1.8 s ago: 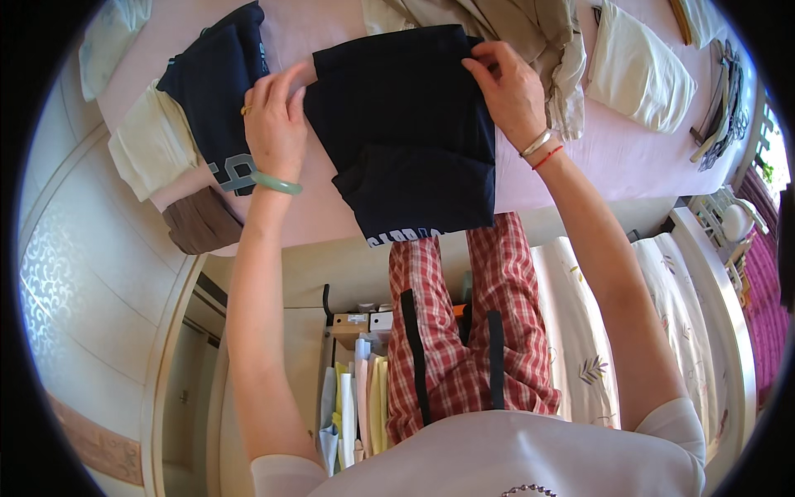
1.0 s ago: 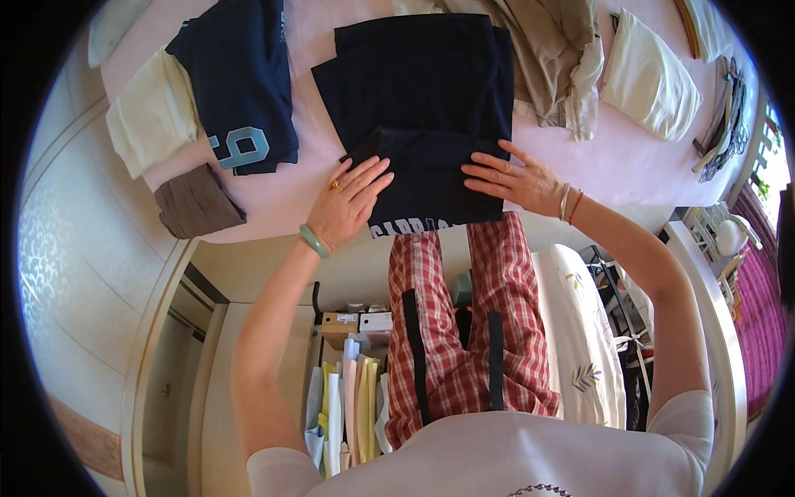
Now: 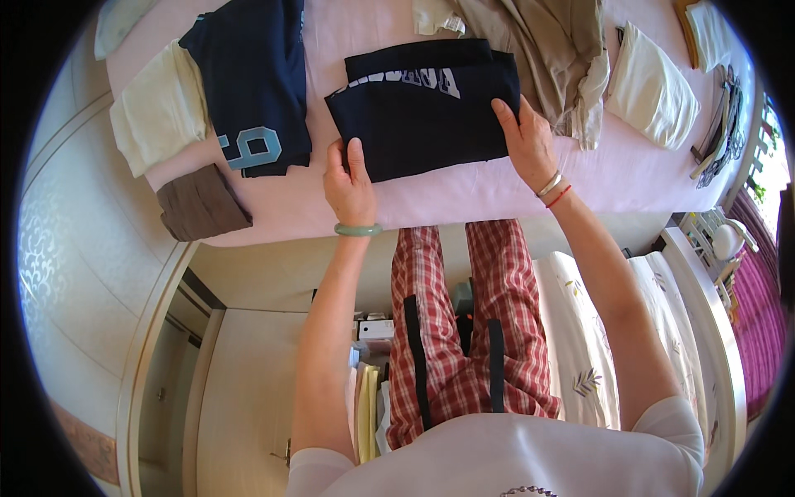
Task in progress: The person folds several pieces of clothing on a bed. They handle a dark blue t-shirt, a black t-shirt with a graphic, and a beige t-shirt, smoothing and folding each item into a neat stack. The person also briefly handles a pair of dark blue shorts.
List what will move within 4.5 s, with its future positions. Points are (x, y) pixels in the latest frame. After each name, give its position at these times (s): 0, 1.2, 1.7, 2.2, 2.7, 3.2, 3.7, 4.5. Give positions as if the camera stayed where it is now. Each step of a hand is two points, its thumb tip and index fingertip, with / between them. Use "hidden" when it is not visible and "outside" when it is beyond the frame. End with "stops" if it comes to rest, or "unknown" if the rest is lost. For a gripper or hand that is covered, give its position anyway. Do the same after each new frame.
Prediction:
black t-shirt with white lettering: (426, 112) (438, 96) (432, 104) (432, 113) (434, 107) (443, 116) (460, 221) (623, 215)
left hand: (357, 136)/(349, 140) (327, 72)/(307, 58) (365, 153)/(348, 152) (346, 162)/(318, 147) (396, 89)/(375, 52) (383, 111)/(351, 106) (382, 183)/(370, 169) (466, 171)/(448, 153)
right hand: (493, 100)/(506, 107) (521, 91)/(527, 94) (512, 141)/(515, 138) (524, 156)/(529, 130) (445, 91)/(447, 47) (500, 101)/(515, 106) (491, 171)/(487, 174) (577, 162)/(564, 146)

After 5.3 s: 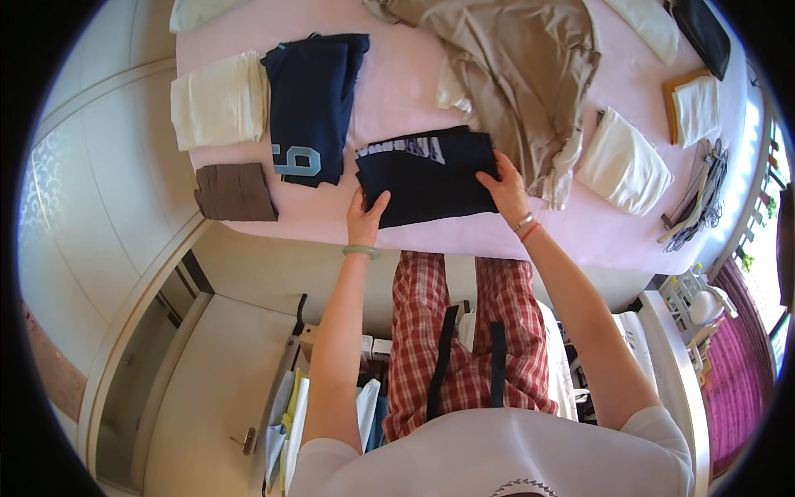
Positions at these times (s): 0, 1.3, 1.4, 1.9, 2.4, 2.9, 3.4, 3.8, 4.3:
black t-shirt with white lettering: (429, 176) (396, 184) (386, 181) (351, 174) stops
navy t-shirt with light blue number: (312, 107) (312, 107) (312, 107) (331, 106) (345, 139) (413, 179) (407, 172) (404, 176) (389, 180)
left hand: (385, 192)/(375, 179) (385, 206)/(385, 200) (384, 214)/(382, 206) (305, 157)/(317, 149) (324, 177)/(324, 173) (377, 226)/(362, 219) (424, 214)/(389, 176) (399, 231)/(366, 198) (442, 153)/(445, 143)
right hand: (478, 173)/(487, 152) (455, 169)/(470, 150) (442, 163)/(458, 138) (359, 57)/(374, 46) (358, 110)/(363, 91) (456, 165)/(482, 138) (413, 175)/(399, 139) (418, 166)/(401, 140) (550, 81)/(562, 67)

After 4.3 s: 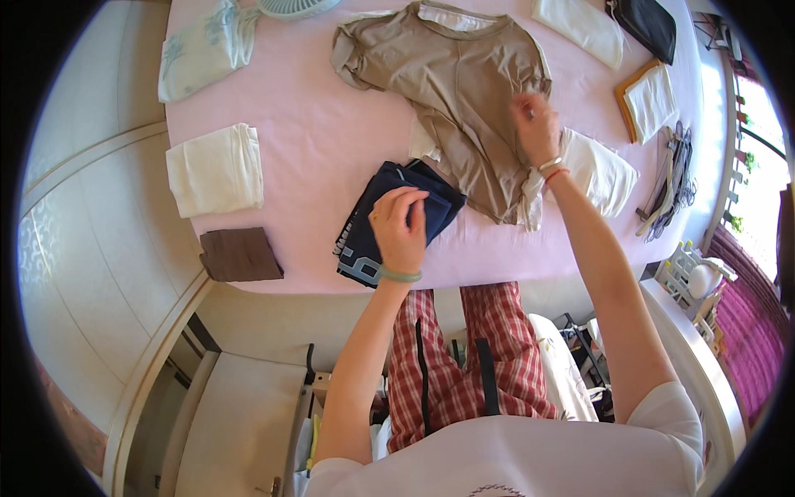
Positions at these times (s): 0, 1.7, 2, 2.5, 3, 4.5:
beige t-shirt with white panels: (462, 89) (549, 111) (636, 253) (622, 449) (616, 412) (495, 385)
left hand: (419, 201)/(421, 193) (538, 172)/(546, 156) (623, 234)/(618, 218) outside (602, 473)/(590, 456) (264, 319)/(282, 292)
right hand: (506, 115)/(516, 99) (609, 172)/(605, 166) (646, 282)/(654, 276) (665, 287)/(657, 260) (658, 346)/(652, 306) (586, 420)/(590, 402)

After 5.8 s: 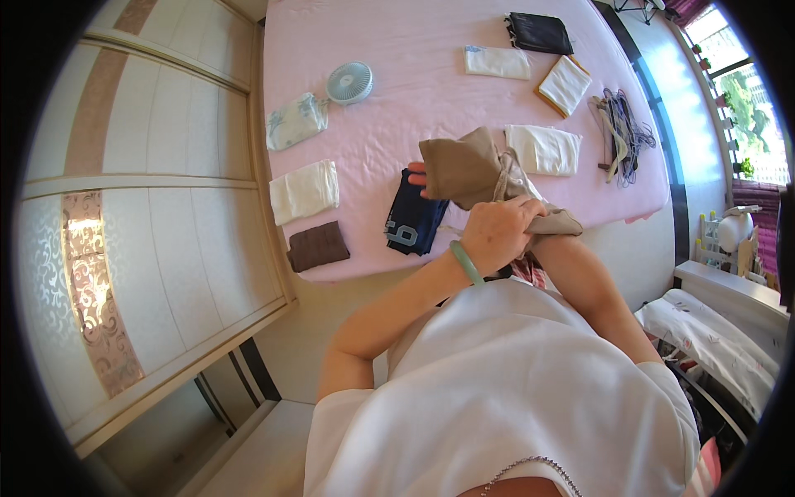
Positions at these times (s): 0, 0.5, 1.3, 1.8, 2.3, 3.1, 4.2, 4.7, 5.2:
beige t-shirt with white panels: (484, 178) (445, 185) (518, 157) (485, 168) (492, 186) (461, 188) (410, 189) (443, 177) (427, 148)
left hand: (534, 232)/(541, 214) (352, 162)/(374, 159) (445, 145)/(443, 132) (490, 163)/(487, 152) (432, 181)/(430, 179) (348, 138)/(360, 124) (310, 110)/(328, 97) (301, 120)/(316, 116) (295, 104)/(305, 98)
right hand: (442, 149)/(416, 158) (504, 156)/(489, 150) (591, 124)/(570, 82) (509, 175)/(504, 123) (537, 147)/(533, 133) (536, 180)/(534, 168) (507, 167)/(505, 175) (540, 110)/(538, 111) (539, 104)/(544, 94)

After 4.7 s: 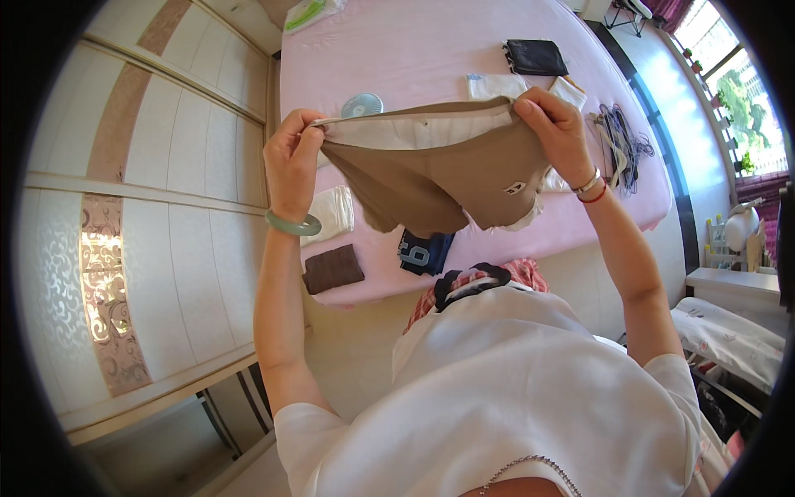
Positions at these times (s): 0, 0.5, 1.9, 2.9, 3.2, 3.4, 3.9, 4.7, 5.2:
beige t-shirt with white panels: (435, 171) (418, 146) (414, 122) (410, 141) (414, 133) (415, 130) (409, 121) (421, 143) (409, 137)
left hand: (314, 128)/(327, 124) (310, 112)/(318, 107) (314, 70)/(306, 96) (327, 106)/(336, 105) (351, 147)/(351, 126) (344, 136)/(344, 121) (323, 98)/(320, 91) (337, 143)/(326, 139) (342, 134)/(331, 141)
right hand: (512, 107)/(514, 110) (513, 103)/(517, 95) (540, 123)/(529, 122) (475, 70)/(473, 70) (491, 67)/(489, 66) (491, 60)/(491, 60) (501, 50)/(497, 51) (513, 51)/(510, 47) (508, 45)/(505, 41)

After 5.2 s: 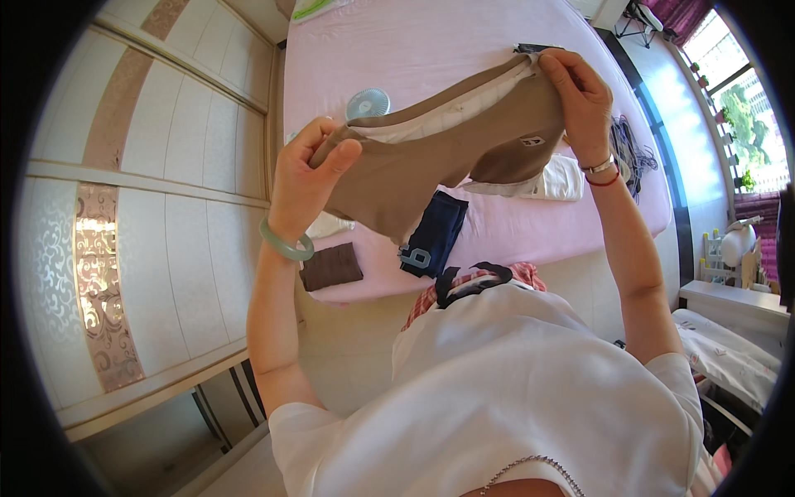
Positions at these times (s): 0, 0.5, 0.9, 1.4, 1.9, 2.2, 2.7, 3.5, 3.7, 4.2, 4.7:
beige t-shirt with white panels: (435, 149) (430, 164) (419, 175) (440, 216) (438, 207) (436, 210) (452, 190) (400, 184) (411, 180) (388, 205) (390, 216)
left hand: (362, 141)/(350, 147) (316, 129)/(320, 127) (293, 121)/(305, 108) (435, 168)/(438, 135) (415, 155)/(422, 105) (421, 134)/(424, 95) (445, 142)/(430, 142) (330, 131)/(323, 122) (329, 146)/(318, 134) (309, 167)/(293, 142) (303, 213)/(278, 177)
right hand: (544, 60)/(539, 54) (528, 105)/(523, 93) (533, 231)/(524, 228) (449, 172)/(449, 156) (454, 161)/(436, 117) (449, 164)/(445, 147) (452, 145)/(451, 130) (491, 195)/(490, 183) (478, 207)/(480, 179) (461, 249)/(459, 241) (463, 201)/(459, 192)

